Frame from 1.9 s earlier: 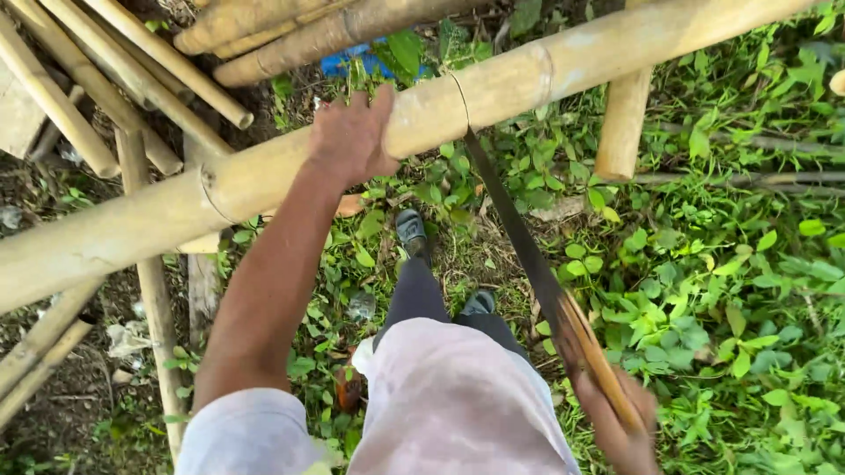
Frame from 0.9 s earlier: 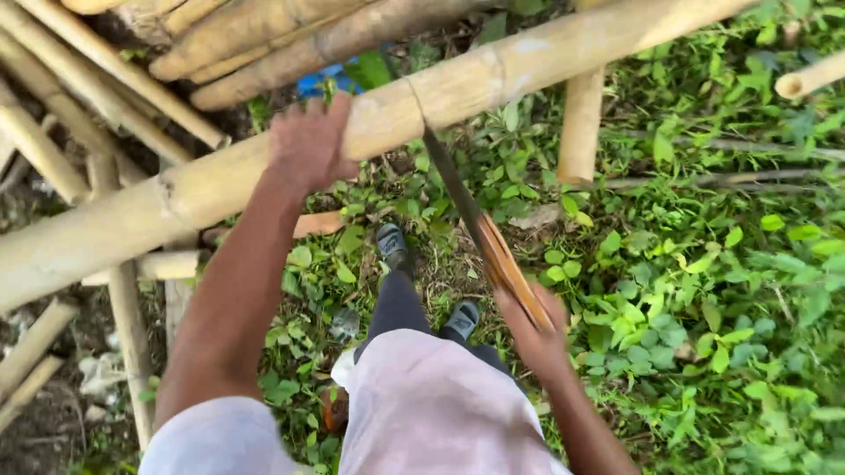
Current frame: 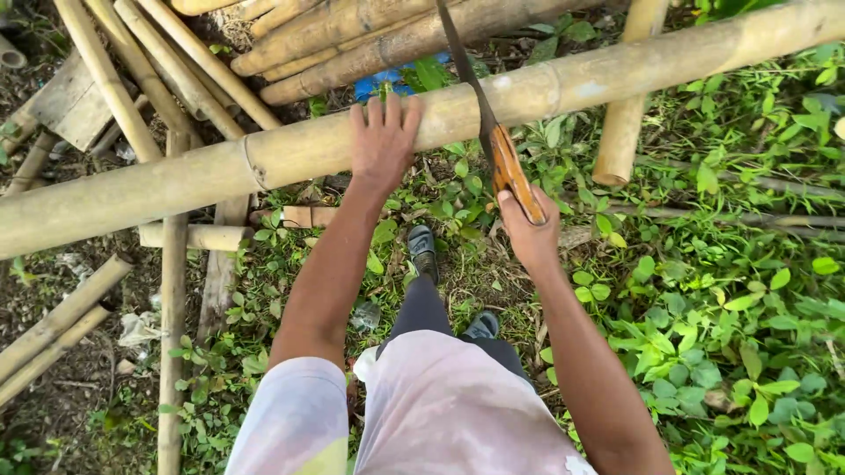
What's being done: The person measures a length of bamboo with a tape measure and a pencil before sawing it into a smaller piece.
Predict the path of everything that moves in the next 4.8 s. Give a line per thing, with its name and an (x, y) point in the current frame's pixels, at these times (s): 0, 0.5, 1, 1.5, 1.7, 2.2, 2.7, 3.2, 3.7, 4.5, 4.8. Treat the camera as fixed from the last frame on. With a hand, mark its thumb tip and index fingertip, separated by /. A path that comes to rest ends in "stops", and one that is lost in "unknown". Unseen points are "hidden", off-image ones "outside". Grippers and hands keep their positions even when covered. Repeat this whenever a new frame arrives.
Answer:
hand saw with wooden handle: (491, 129) (535, 273) (523, 254) (486, 210) (537, 338) (524, 334) (514, 262) (504, 240) (478, 180) (537, 298) (486, 170)
long bamboo pole: (502, 100) (494, 101) (499, 111) (490, 123) (494, 131) (488, 122) (490, 122) (484, 118) (490, 119) (508, 134) (503, 118)
left hand: (398, 141)/(411, 92) (399, 166)/(396, 97) (345, 195)/(299, 158) (94, 226)/(137, 211) (104, 233)/(139, 213) (90, 226)/(120, 192) (102, 234)/(141, 213) (90, 238)/(126, 217) (96, 232)/(126, 213) (109, 218)/(142, 200) (99, 224)/(135, 200)
right hand: (502, 193)/(504, 201) (549, 338)/(550, 327) (547, 344)/(552, 342) (511, 310)/(515, 312) (562, 420)/(565, 401) (542, 418)/(547, 406) (539, 349)/(543, 333) (539, 347)/(544, 332) (503, 277)/(507, 276) (553, 363)/(554, 368) (511, 276)/(513, 280)

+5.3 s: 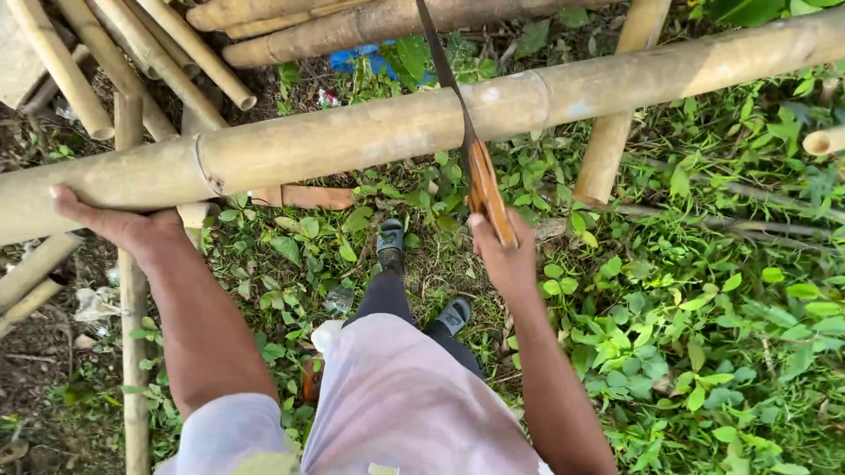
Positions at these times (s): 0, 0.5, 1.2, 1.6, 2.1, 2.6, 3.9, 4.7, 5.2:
hand saw with wooden handle: (471, 139) (443, 131) (468, 196) (465, 174) (488, 237) (507, 287) (542, 372) (522, 293) (534, 302)
long bamboo pole: (495, 108) (470, 102) (476, 104) (481, 116) (484, 116) (487, 129) (485, 122) (628, 104) (628, 104)
shorter bamboo section: hidden hidden hidden hidden hidden hidden hidden (188, 291) (121, 118)
left hand: (45, 209)/(82, 186) (40, 225)/(80, 205) (47, 221)/(82, 202) (59, 218)/(104, 205) (57, 218)/(93, 206) (75, 219)/(117, 204) (106, 247)/(141, 227) (142, 299)/(163, 298) (21, 86)/outside
right hand: (478, 230)/(481, 240) (461, 244)/(466, 251) (493, 306)/(496, 312) (481, 279)/(484, 279) (504, 322)/(508, 323) (520, 380)/(526, 376) (537, 421)/(551, 434) (523, 315)/(535, 313) (538, 320)/(550, 321)

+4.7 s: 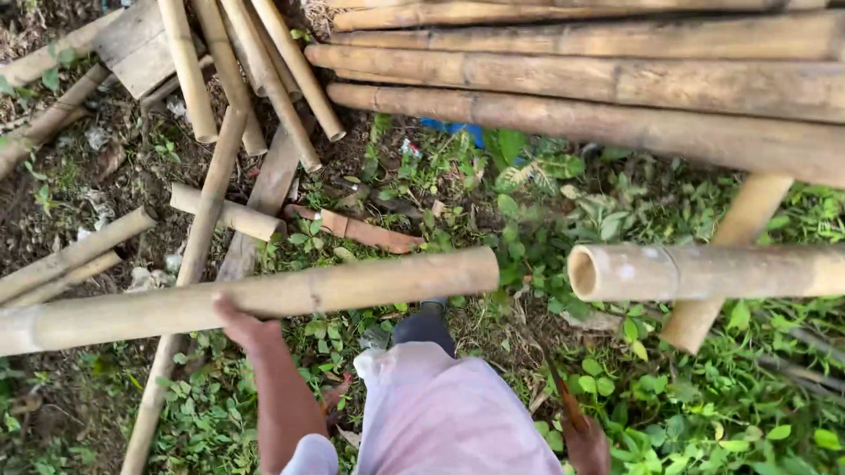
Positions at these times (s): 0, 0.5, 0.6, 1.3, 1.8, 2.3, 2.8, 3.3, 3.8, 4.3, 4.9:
hand saw with wooden handle: (560, 385) (571, 399) (579, 402) (617, 415) (707, 409) outside outside outside outside outside outside
long bamboo pole: (713, 272) (713, 272) (713, 272) outside (833, 247) (672, 267) (612, 254) (618, 239) stops
shorter bamboo section: (251, 298) (247, 137) (273, 114) hidden hidden hidden hidden hidden hidden hidden hidden
left hand: (214, 299)/(227, 298) (183, 100)/(125, 95) (207, 53)/(164, 37) (738, 312)/(762, 234) (679, 293)/(696, 227) (524, 312)/(549, 245) (413, 303)/(420, 230) outside outside outside outside
right hand: (557, 410)/(569, 410) (572, 421)/(583, 425) (580, 438)/(591, 442) (610, 437)/(611, 445) (689, 432)/(691, 440) outside outside outside outside outside outside

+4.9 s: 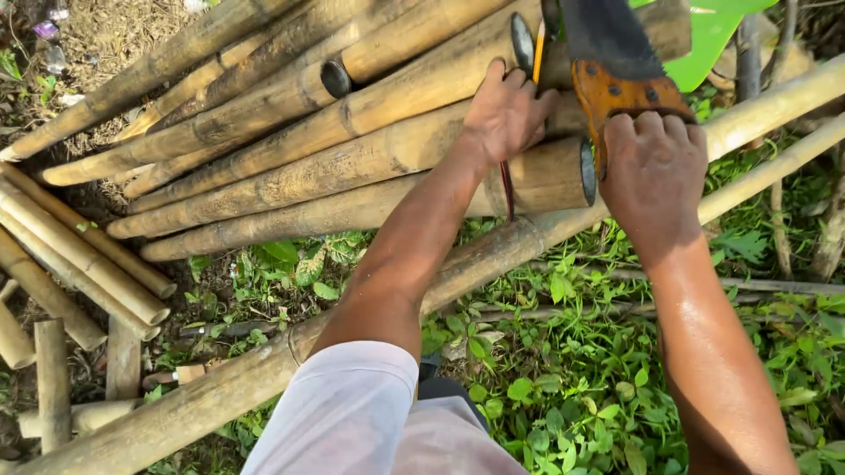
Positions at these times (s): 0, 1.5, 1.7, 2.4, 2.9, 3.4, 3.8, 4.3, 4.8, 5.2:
hand saw with wooden handle: (614, 59) hidden hidden hidden hidden (644, 176) (644, 176) (644, 176) hidden hidden
long bamboo pole: (488, 257) (488, 257) (488, 257) (488, 257) (488, 257) (488, 257) (410, 299) (347, 322) (311, 336) (317, 332)
yellow tape measure: hidden (309, 386) (307, 375) (304, 396) (396, 369) (538, 289) (604, 228) (524, 274) (489, 298) (472, 309)
orange pencil: (539, 53) (296, 410) (283, 412) (354, 391) (402, 377) (554, 283) (621, 216) (536, 270) (501, 298) (468, 325)
left hand: (538, 122)/(553, 88) (211, 396)/(209, 373) (223, 402)/(238, 380) (27, 474)/(41, 466) outside (251, 374)/(221, 361) (364, 327)/(352, 300) (311, 355)/(305, 354) (297, 370)/(270, 346) (390, 349)/(381, 313)
right hand: (624, 146)/(627, 148) (291, 417)/(291, 395) (278, 422)/(277, 381) (265, 437)/(270, 387) (386, 384)/(406, 346) (530, 305)/(556, 262) (594, 248)/(615, 210) (515, 296)/(527, 257) (480, 315)/(493, 282) (439, 330)/(458, 300)

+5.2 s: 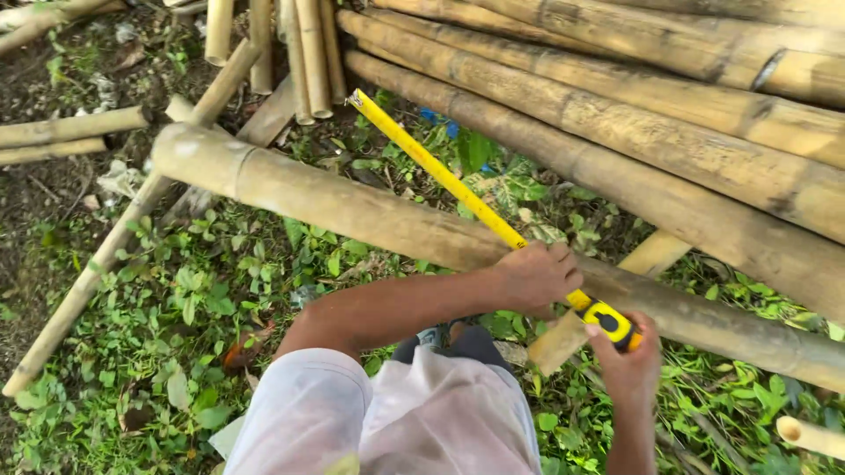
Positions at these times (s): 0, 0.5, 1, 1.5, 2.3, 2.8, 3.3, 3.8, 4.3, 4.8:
long bamboo pole: (488, 251) (520, 276) (472, 264) (368, 222) (317, 203) (326, 190) (344, 197) (371, 208) (390, 227) (442, 247)
yellow tape measure: (610, 325) (553, 287) (511, 275) (385, 231) (216, 178) (248, 190) (474, 256) (525, 276) (590, 299) (594, 294)
orange pencil: (634, 342) (604, 376) (554, 340) (460, 274) (236, 177) (269, 194) (537, 258) (563, 277) (624, 300) (615, 292)
left hand: (544, 311)/(560, 277) (531, 312)/(531, 267) (463, 302)/(489, 262) (347, 257)/(364, 207) (207, 206)/(190, 163) (218, 203)/(196, 163) (217, 178)/(212, 140) (176, 160)/(170, 129) (190, 182)/(154, 139) (307, 229)/(274, 172)
right hand: (588, 324)/(618, 312) (596, 349)/(569, 354) (562, 317)/(539, 309) (441, 271)/(437, 271) (195, 198)/(224, 160) (236, 209)/(259, 173) (494, 264)/(516, 234) (525, 290)/(539, 255) (587, 314)/(599, 282) (583, 310)/(591, 278)

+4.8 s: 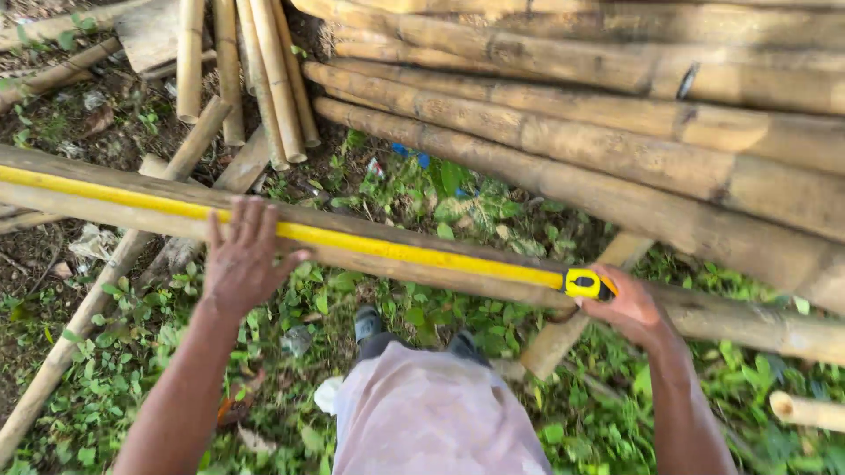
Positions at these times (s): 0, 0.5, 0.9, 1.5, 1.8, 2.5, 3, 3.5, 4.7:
long bamboo pole: (422, 260) (422, 260) (439, 256) (436, 268) (441, 269) (406, 251) (397, 240) (409, 239) (411, 232)
yellow tape measure: (588, 285) (599, 285) (622, 288) (631, 303) (636, 306) (666, 322) (644, 301) stops
orange pencil: (609, 284) (618, 284) (652, 286) (544, 263) (538, 266) (519, 312) (503, 296) (504, 289) (595, 280)
left hand: (311, 251)/(276, 200) (568, 315)/(574, 268) (577, 321)/(592, 276) (581, 311)/(596, 287) (591, 320)/(604, 289) (594, 311)/(603, 287) (608, 304)/(612, 286) (607, 304)/(613, 285) (594, 311)/(607, 285)
right hand: (581, 304)/(584, 274) (596, 304)/(601, 270) (622, 296)/(642, 263) (511, 238)/(512, 256) (494, 247)/(513, 269) (493, 276)/(494, 262) (475, 265)/(482, 258) (475, 260)/(483, 253) (555, 243)/(565, 244)

